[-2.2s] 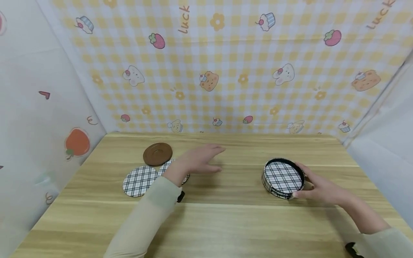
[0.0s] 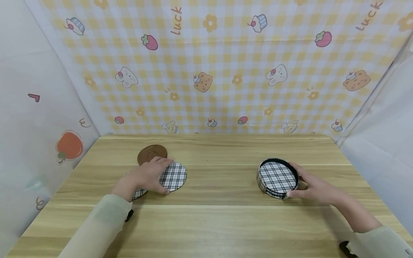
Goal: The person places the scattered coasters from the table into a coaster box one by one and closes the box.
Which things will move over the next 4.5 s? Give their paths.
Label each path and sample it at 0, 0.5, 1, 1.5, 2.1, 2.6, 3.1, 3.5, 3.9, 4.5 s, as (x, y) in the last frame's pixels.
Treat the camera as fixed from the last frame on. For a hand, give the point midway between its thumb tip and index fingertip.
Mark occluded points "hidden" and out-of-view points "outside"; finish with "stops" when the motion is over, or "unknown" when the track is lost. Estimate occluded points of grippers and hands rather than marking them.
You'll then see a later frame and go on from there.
black-and-white plaid coaster: (171, 176) (177, 177) (183, 179) (193, 179) (211, 175) (228, 170) (245, 171) (260, 175) (276, 176) (279, 176)
left hand: (168, 176) (174, 178) (180, 180) (191, 180) (208, 176) (225, 171) (242, 173) (257, 177) (270, 179) (279, 178)

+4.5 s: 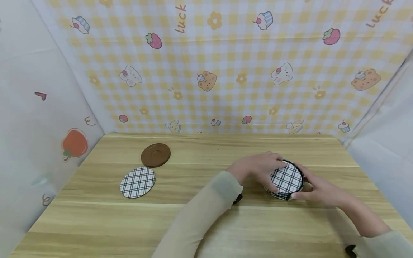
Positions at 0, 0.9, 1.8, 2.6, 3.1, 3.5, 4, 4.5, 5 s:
left hand: (284, 179) (284, 179) (241, 169) (182, 169) (147, 176) (136, 183) (135, 184) (136, 186) (137, 188)

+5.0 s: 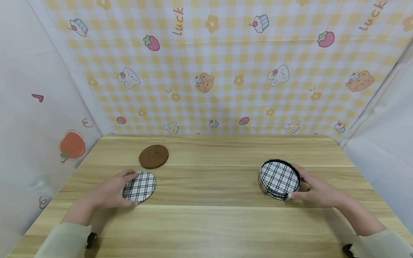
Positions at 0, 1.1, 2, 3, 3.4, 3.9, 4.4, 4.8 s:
black-and-white plaid coaster: (139, 187) (156, 186) (187, 182) (232, 178) (249, 177) (266, 175) (279, 175) (282, 176)
left hand: (135, 190) (152, 188) (183, 184) (229, 180) (246, 179) (263, 177) (275, 178) (280, 179)

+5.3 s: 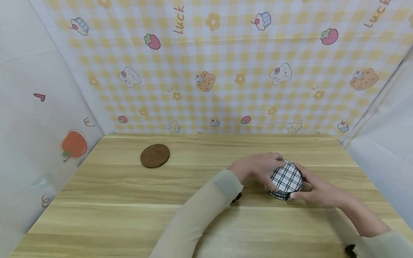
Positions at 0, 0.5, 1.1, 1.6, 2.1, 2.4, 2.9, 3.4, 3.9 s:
left hand: (283, 178) (282, 178) (265, 171) (213, 158) (178, 155) (165, 154) (157, 156) (158, 157) (159, 161)

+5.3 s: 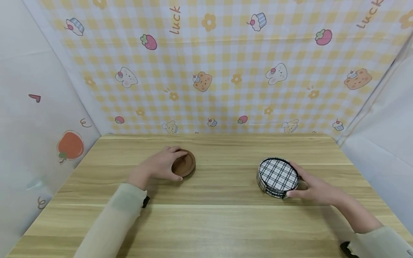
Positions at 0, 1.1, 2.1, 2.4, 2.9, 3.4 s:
round brown wooden coaster: (181, 163) (232, 168) (276, 171) (280, 172) (282, 174) (283, 175)
left hand: (182, 167) (233, 172) (277, 175) (281, 176) unknown

